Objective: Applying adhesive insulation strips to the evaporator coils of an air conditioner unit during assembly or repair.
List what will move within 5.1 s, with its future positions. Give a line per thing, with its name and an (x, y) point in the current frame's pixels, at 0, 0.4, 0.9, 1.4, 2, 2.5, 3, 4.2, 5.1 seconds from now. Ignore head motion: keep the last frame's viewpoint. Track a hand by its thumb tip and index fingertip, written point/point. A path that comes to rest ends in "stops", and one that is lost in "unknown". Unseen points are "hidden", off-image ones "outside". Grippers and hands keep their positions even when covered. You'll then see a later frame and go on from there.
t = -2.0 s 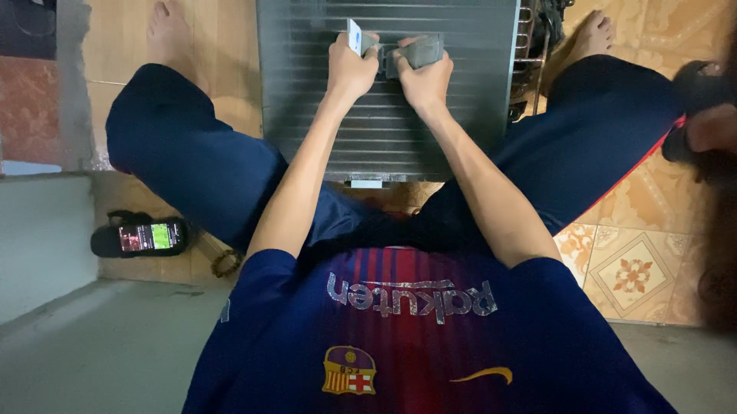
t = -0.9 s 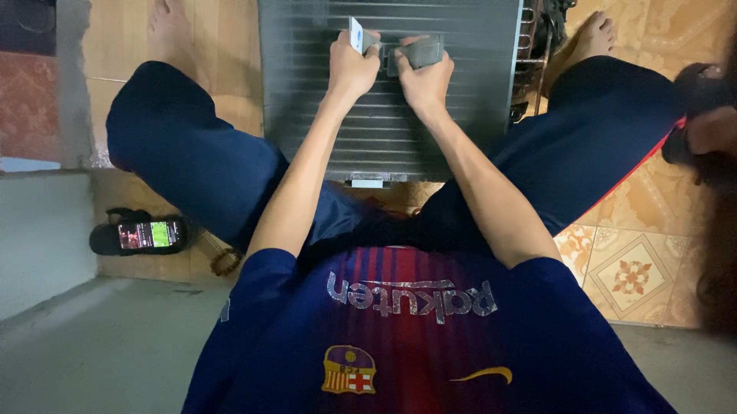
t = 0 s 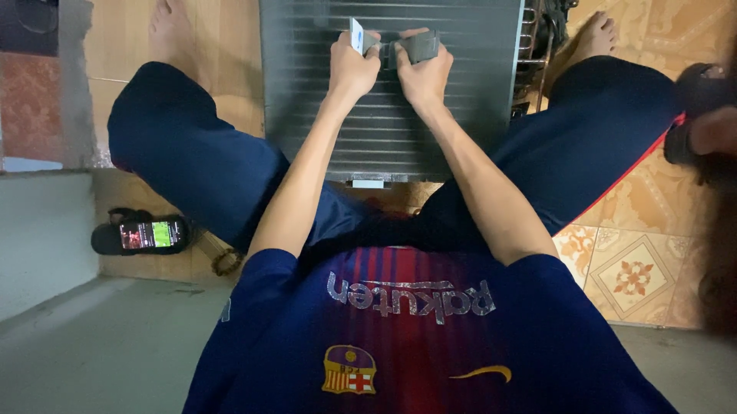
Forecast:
right hand: (399, 47)/(402, 37) (402, 45)/(407, 36) (403, 54)/(406, 46) (404, 55)/(407, 46) (402, 56)/(405, 46) (401, 57)/(406, 47) (400, 61)/(402, 52) stops

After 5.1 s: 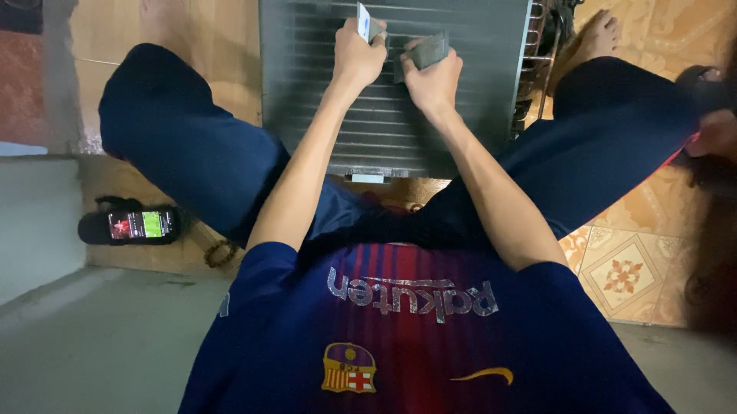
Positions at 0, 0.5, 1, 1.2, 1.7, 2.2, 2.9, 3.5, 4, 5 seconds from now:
plain gray bent metal strip: (425, 54) (422, 56) (433, 52) (430, 52) (426, 54) (425, 56) (436, 54) (431, 54) (429, 57) (450, 37)
left hand: (380, 39)/(380, 24) (380, 39)/(381, 25) (378, 39)/(382, 27) (379, 41)/(381, 28) (377, 42)/(381, 30) (379, 41)/(382, 31) (379, 42)/(383, 31) (380, 42)/(383, 30) (381, 42)/(383, 30) (392, 38)/(395, 25)
right hand: (407, 57)/(409, 49) (405, 62)/(406, 50) (413, 54)/(416, 46) (411, 54)/(413, 44) (409, 56)/(413, 46) (408, 59)/(411, 49) (417, 57)/(419, 47) (412, 59)/(414, 49) (411, 63)/(412, 52) (427, 41)/(434, 28)

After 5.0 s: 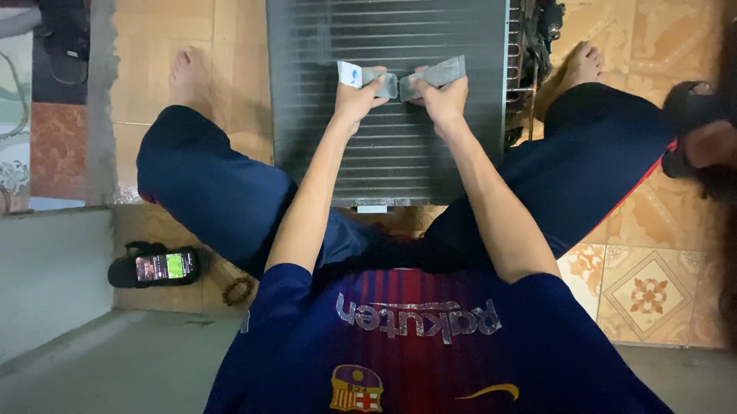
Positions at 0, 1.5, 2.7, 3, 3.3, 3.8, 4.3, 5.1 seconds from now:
bent metal strip with white and blue label: (367, 79) (371, 77) (373, 77) (373, 77) (374, 78) (377, 78) (379, 77) (353, 60)
plain gray bent metal strip: (434, 76) (429, 74) (424, 75) (423, 74) (422, 76) (423, 75) (423, 75) (453, 54)
left hand: (382, 81)/(384, 70) (386, 82)/(387, 73) (385, 85)/(387, 76) (385, 84)/(384, 77) (386, 84)/(388, 77) (387, 84)/(389, 74) (387, 84)/(390, 76) (368, 64)/(369, 52)
right hand: (414, 81)/(419, 70) (411, 80)/(414, 72) (409, 81)/(411, 75) (408, 81)/(412, 75) (408, 82)/(409, 81) (405, 81)/(411, 87) (406, 80)/(413, 89) (432, 59)/(436, 52)

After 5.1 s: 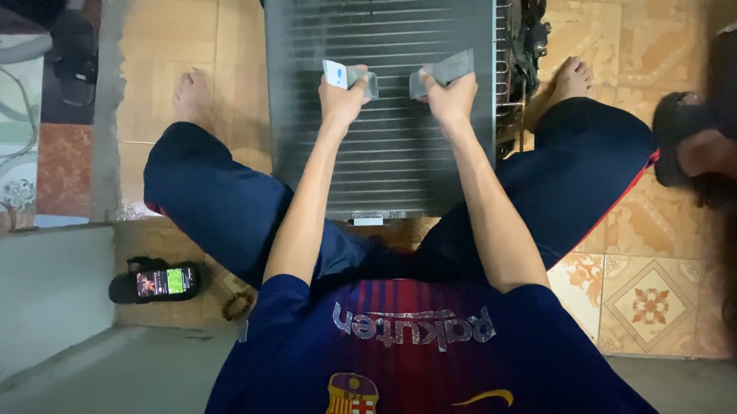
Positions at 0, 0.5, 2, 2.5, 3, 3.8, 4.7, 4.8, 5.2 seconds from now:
bent metal strip with white and blue label: (349, 78) (349, 80) outside outside outside outside outside outside (377, 4)
plain gray bent metal strip: (444, 71) (428, 84) outside outside outside outside outside outside (470, 4)
left hand: (363, 82)/(365, 71) (367, 76)/(358, 77) outside outside outside outside outside outside (408, 4)/(391, 17)
right hand: (424, 76)/(428, 69) (408, 88)/(416, 85) outside outside outside outside outside outside/(452, 1) outside/(455, 22)

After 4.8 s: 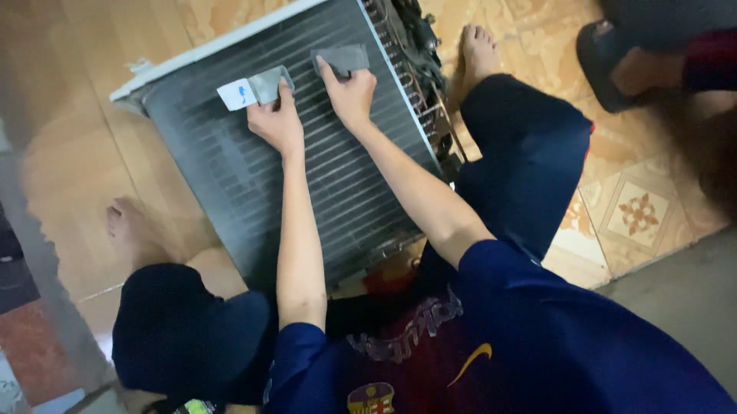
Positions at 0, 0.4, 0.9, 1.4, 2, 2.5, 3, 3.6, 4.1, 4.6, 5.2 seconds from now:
bent metal strip with white and blue label: (256, 89) (262, 99) (250, 108) (254, 108) (307, 116) (306, 116) (304, 117) (303, 119) (307, 125) (282, 123) (262, 119)
plain gray bent metal strip: (341, 60) (353, 72) (357, 73) (369, 78) (355, 89) (327, 105) (320, 112) (314, 117) (317, 118) (333, 103) (361, 91)
left hand: (283, 84)/(269, 85) (293, 89)/(281, 105) (272, 102)/(264, 110) (279, 101)/(269, 108) (303, 114)/(298, 107) (303, 113)/(293, 92) (303, 117)/(292, 91) (305, 115)/(293, 86) (299, 111)/(297, 88) (292, 96)/(283, 95) (275, 100)/(260, 89)
right hand: (323, 59)/(333, 76) (328, 71)/(345, 90) (337, 72)/(348, 86) (346, 75)/(356, 73) (347, 79)/(348, 60) (337, 107)/(325, 79) (323, 109)/(321, 81) (327, 114)/(311, 94) (330, 104)/(316, 95) (337, 90)/(332, 87) (354, 75)/(349, 64)

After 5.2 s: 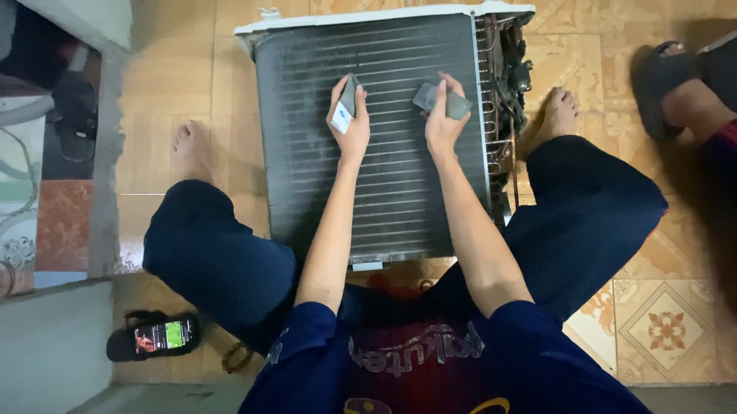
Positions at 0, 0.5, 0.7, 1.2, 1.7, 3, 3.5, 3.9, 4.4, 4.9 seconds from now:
bent metal strip with white and blue label: (346, 105) (349, 101) (346, 85) (375, 57) (382, 53) stops
plain gray bent metal strip: (443, 101) (445, 100) (446, 85) (433, 57) (419, 51) (412, 49) stops
left hand: (362, 90)/(352, 78) (370, 89)/(353, 83) (358, 88)/(341, 74) (379, 72)/(361, 47) (382, 41)/(370, 34) (385, 38)/(373, 27) (383, 41)/(372, 31) stops
right hand: (442, 85)/(439, 74) (428, 84)/(439, 89) (425, 88)/(448, 71) (429, 72)/(470, 36) (418, 31)/(421, 40) (412, 25)/(422, 44) (410, 25)/(420, 42) (409, 25)/(415, 36) (408, 27)/(416, 39) (407, 30)/(415, 45)

